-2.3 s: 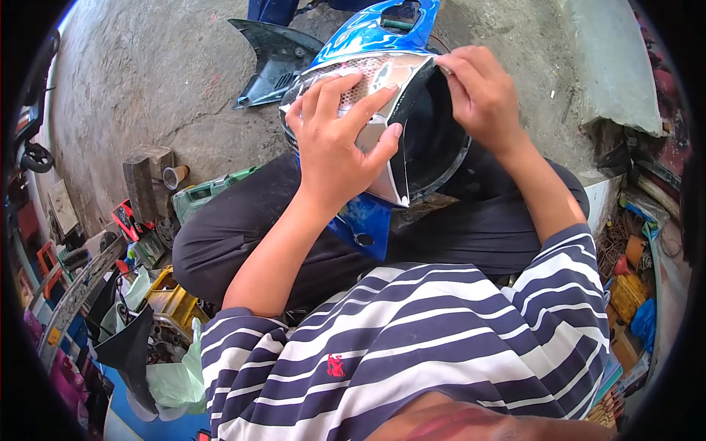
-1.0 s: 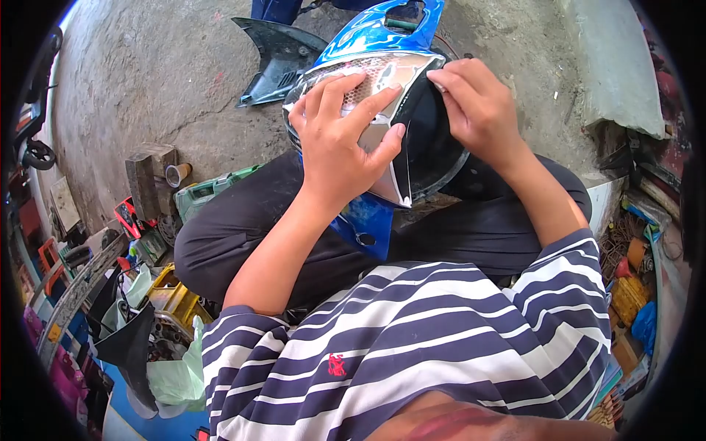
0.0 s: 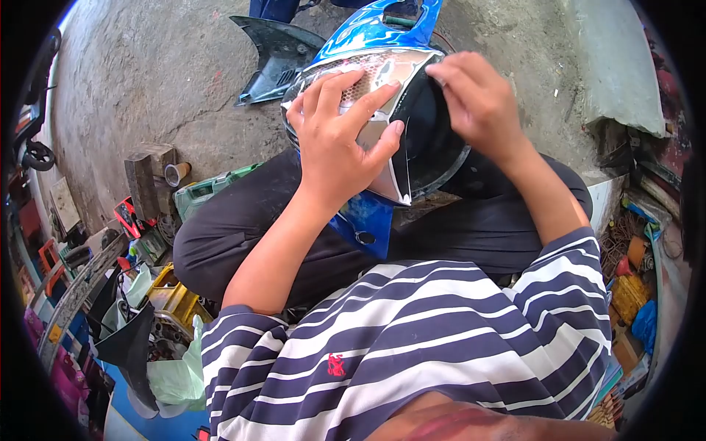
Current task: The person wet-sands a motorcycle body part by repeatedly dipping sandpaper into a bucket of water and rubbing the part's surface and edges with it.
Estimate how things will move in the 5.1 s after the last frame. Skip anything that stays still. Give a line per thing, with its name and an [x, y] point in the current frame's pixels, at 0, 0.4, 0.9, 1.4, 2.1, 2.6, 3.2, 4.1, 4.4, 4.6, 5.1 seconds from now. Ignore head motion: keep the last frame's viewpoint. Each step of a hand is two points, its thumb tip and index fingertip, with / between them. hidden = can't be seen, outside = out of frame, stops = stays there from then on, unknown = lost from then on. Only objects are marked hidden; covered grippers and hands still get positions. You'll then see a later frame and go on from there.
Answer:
piece of sandpaper: [437, 77] [441, 74] [443, 71] [446, 71] [452, 60] [447, 67] [435, 78] [446, 70] [439, 75] [436, 78] [431, 84]
right hand: [443, 82]/[433, 68] [447, 79]/[437, 67] [447, 76]/[439, 63] [447, 76]/[437, 64] [454, 65]/[446, 52] [450, 72]/[442, 56] [441, 84]/[433, 71] [448, 71]/[445, 62] [446, 74]/[439, 62] [442, 82]/[434, 71] [439, 90]/[426, 77]

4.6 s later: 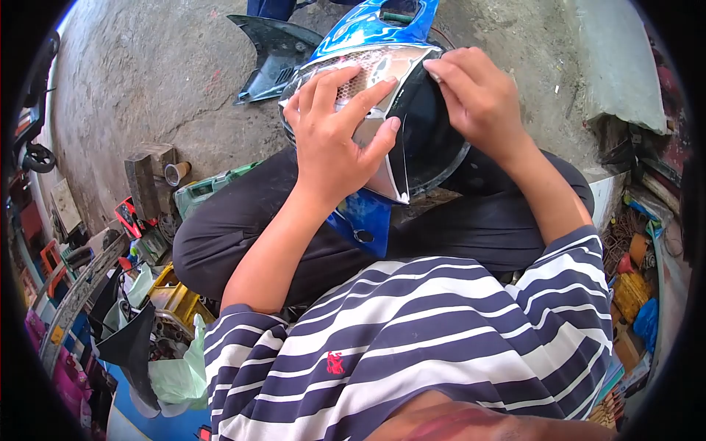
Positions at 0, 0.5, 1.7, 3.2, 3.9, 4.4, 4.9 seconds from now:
piece of sandpaper: [434, 74] [428, 80] [424, 103] [405, 137] [412, 111] stops
right hand: [440, 78]/[432, 66] [437, 86]/[423, 73] [426, 115]/[413, 98] [411, 146]/[401, 134] [417, 122]/[407, 109] [421, 120]/[411, 107] [418, 126]/[411, 108]

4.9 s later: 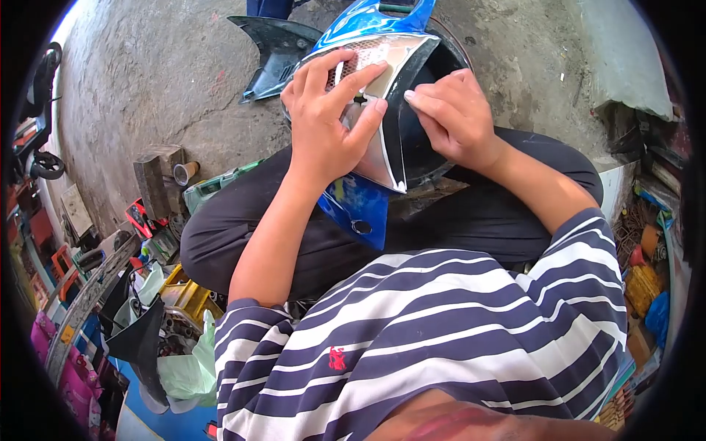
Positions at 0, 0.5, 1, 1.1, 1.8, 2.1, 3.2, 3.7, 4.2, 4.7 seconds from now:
piece of sandpaper: [410, 100] [407, 103] [406, 105] [404, 113] [402, 116] [401, 133] [414, 143] [403, 148] [402, 155] [402, 149]
right hand: [417, 112]/[407, 94] [414, 120]/[404, 103] [416, 117]/[404, 103] [416, 130]/[400, 114] [416, 125]/[399, 115] [415, 136]/[400, 131] [417, 156]/[419, 148] [406, 173]/[402, 164] [408, 181]/[399, 175] [417, 169]/[404, 160]

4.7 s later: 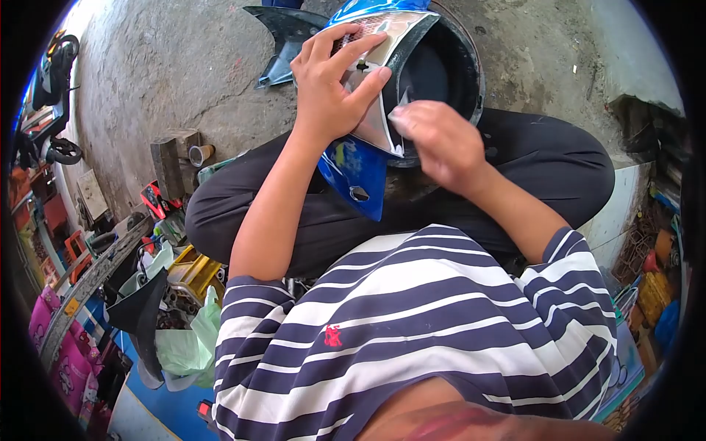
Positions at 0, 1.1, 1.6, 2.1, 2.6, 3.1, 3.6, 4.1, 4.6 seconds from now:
piece of sandpaper: [398, 111] [413, 114] [410, 114] [407, 115] [406, 116] [408, 106] [414, 108] [413, 127] [408, 126]
right hand: [415, 134]/[398, 120] [405, 123]/[407, 117] [406, 121]/[406, 114] [406, 129]/[403, 119] [406, 128]/[403, 117] [409, 121]/[405, 110] [411, 118]/[409, 109] [409, 129]/[407, 122] [406, 136]/[404, 127]

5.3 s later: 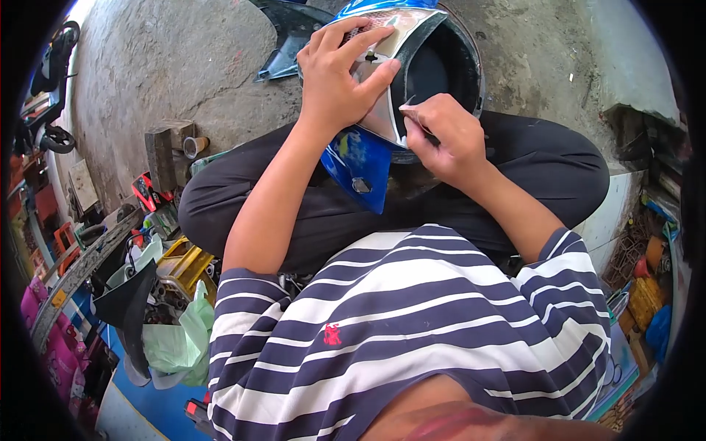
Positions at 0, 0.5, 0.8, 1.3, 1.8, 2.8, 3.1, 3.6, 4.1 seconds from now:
piece of sandpaper: [410, 111] [420, 108] [421, 112] [419, 113] [421, 117] [418, 122] [419, 124] [428, 113] [425, 115]
right hand: [409, 125]/[406, 113] [415, 118]/[416, 109] [415, 119]/[417, 108] [416, 125]/[414, 114] [416, 126]/[416, 119] [414, 131]/[413, 119] [413, 135]/[412, 128] [422, 123]/[421, 114] [420, 125]/[418, 114]

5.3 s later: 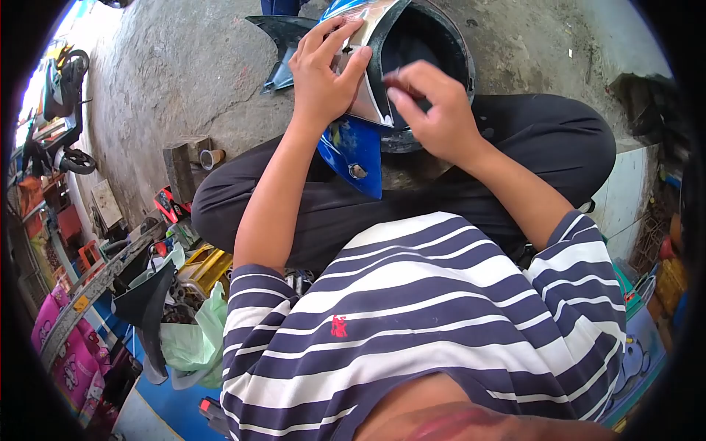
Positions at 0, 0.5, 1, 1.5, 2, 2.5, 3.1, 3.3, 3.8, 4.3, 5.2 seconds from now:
blue and silver motorcycle fairing: [351, 46] [350, 48] [351, 48] [357, 56] [364, 75] [351, 77] stops
piece of sandpaper: [395, 80] [394, 56] [391, 93] [439, 60] [439, 49] [369, 81] [358, 101] [369, 99] [376, 74] [357, 78] [378, 88]
left hand: [366, 53]/[359, 24] [367, 54]/[359, 26] [367, 53]/[359, 26] [396, 134]/[379, 53] [358, 105]/[352, 44] [358, 123]/[347, 65] [351, 130]/[353, 67] [347, 130]/[352, 67] [346, 126]/[352, 66] [348, 125]/[348, 69] [341, 122]/[347, 62]
right hand: [393, 95]/[391, 84] [395, 70]/[390, 62] [394, 106]/[387, 95] [435, 54]/[432, 43] [431, 59]/[424, 45] [380, 94]/[351, 80] [372, 113]/[343, 93] [377, 116]/[351, 90] [379, 90]/[371, 76] [371, 100]/[331, 85] [385, 107]/[350, 86]

